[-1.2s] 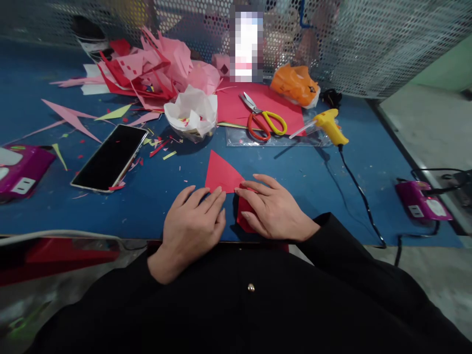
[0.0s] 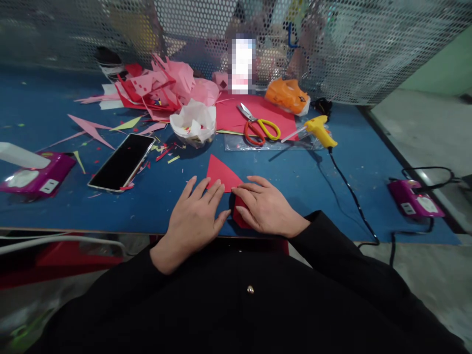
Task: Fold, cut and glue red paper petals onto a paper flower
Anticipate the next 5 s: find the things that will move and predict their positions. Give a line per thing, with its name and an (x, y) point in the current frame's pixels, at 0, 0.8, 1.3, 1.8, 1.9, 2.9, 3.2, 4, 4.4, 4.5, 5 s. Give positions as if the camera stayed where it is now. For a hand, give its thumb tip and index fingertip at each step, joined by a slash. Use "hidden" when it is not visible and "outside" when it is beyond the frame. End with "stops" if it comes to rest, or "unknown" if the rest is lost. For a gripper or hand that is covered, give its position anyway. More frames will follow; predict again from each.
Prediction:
folded red paper piece: (229, 185) (230, 182) (230, 184) (240, 196) (239, 197) (245, 202) (241, 207) (240, 175) (239, 168) (241, 169) (235, 166)
yellow hot glue gun: (319, 129) (319, 129) (319, 129) (319, 129) (319, 129) (319, 129) (316, 123) (314, 119) (317, 112) (303, 127) (273, 157)
left hand: (229, 209)/(225, 187) (232, 215)/(230, 191) (233, 214)/(232, 195) (238, 215)/(234, 192) (238, 214)/(234, 192) (233, 208)/(230, 206) (222, 193)/(227, 195) (244, 153)/(250, 153) (237, 139)/(236, 141) (237, 138)/(237, 139) (236, 138)/(239, 138)
right hand: (236, 207)/(231, 194) (236, 206)/(231, 193) (238, 201)/(230, 192) (251, 194)/(241, 181) (253, 201)/(245, 183) (277, 175)/(276, 158) (313, 135)/(315, 132) (318, 134)/(320, 125) (298, 124)/(290, 128) (285, 139)/(277, 138) (259, 164)/(264, 167)

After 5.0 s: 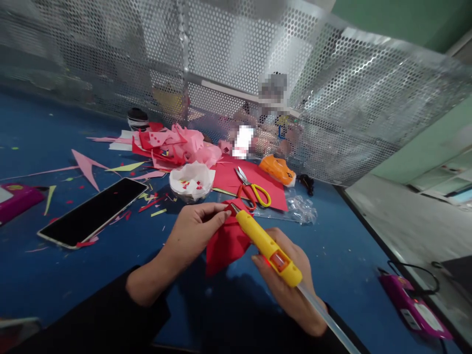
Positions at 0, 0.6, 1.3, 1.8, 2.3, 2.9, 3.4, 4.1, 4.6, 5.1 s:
folded red paper piece: (226, 242) (225, 241) (226, 247) (226, 248) (226, 252) (226, 252) (228, 252) (231, 245) (235, 251) (238, 255)
yellow hot glue gun: (268, 247) (266, 246) (266, 246) (266, 247) (267, 246) (267, 247) (265, 246) (292, 231) (310, 200) (314, 210)
left hand: (233, 213)/(236, 210) (230, 213)/(236, 210) (232, 213)/(236, 211) (232, 213)/(237, 211) (231, 214)/(236, 211) (233, 213)/(237, 209) (231, 212)/(234, 207) (231, 211)/(231, 207) (240, 218)/(241, 213) (241, 223)/(244, 216)
right hand: (253, 250)/(257, 251) (253, 249)/(259, 254) (253, 248)/(260, 257) (254, 248)/(263, 259) (253, 247)/(265, 260) (254, 246)/(265, 260) (254, 245)/(265, 258) (274, 238)/(269, 241) (308, 209)/(308, 205) (294, 199)/(289, 192)

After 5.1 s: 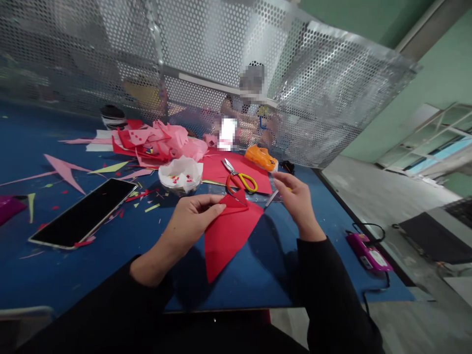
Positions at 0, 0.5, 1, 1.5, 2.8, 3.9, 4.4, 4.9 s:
folded red paper piece: (229, 231) (226, 220) (234, 220) (239, 226) (242, 234) (241, 236) (240, 236) (239, 231)
left hand: (230, 204)/(232, 200) (217, 199)/(226, 192) (224, 210)/(237, 204) (225, 205)/(235, 211) (242, 226)/(233, 235) (244, 222)/(229, 235) (244, 224)/(230, 232) (246, 213)/(235, 228)
right hand: (275, 182)/(271, 177) (253, 191)/(251, 193) (244, 200)/(243, 197) (243, 205)/(247, 193) (237, 210)/(244, 196) (239, 208)/(244, 196) stops

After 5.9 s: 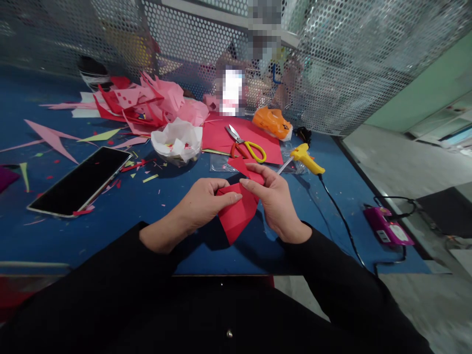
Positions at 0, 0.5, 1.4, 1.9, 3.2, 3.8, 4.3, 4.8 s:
left hand: (246, 195)/(230, 204) (249, 195)/(237, 200) (247, 194)/(237, 199) (246, 191)/(240, 198) (244, 188)/(233, 199) (241, 184)/(233, 194) (247, 192)/(237, 196) (246, 195)/(235, 198)

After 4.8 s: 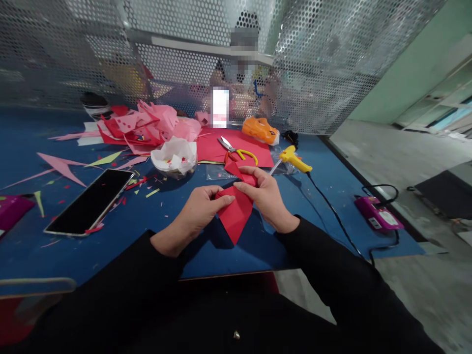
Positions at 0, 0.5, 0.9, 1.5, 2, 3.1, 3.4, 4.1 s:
folded red paper piece: (237, 206) (233, 210) (235, 206) (243, 215) (245, 203) (216, 149) stops
yellow hot glue gun: (292, 157) (292, 157) (292, 157) (288, 154) (293, 140) (268, 185) stops
left hand: (239, 198)/(231, 202) (221, 175)/(214, 169) (222, 173)/(216, 179) (229, 181)/(225, 187) (228, 188)/(225, 183) (205, 175)/(217, 172) stops
right hand: (234, 183)/(238, 170) (228, 190)/(233, 166) (244, 169)/(244, 155) (293, 165)/(291, 160) (282, 147)/(278, 146) (257, 196)/(258, 199) stops

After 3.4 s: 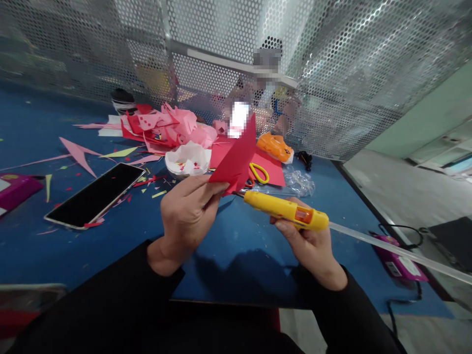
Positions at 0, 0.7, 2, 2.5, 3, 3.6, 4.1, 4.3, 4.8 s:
folded red paper piece: (237, 163) (236, 162) (226, 157) (225, 155) (221, 156) (228, 161) (240, 172) (243, 170) (244, 178)
yellow hot glue gun: (287, 210) (286, 209) (287, 209) (285, 210) (296, 188) (302, 174) (307, 180) stops
left hand: (220, 187)/(233, 185) (221, 186)/(233, 186) (219, 186)/(228, 184) (220, 186)/(230, 185) (222, 183)/(228, 183) (224, 187)/(228, 186) (236, 194)/(233, 189) (235, 192)/(223, 166) (240, 193)/(235, 192)

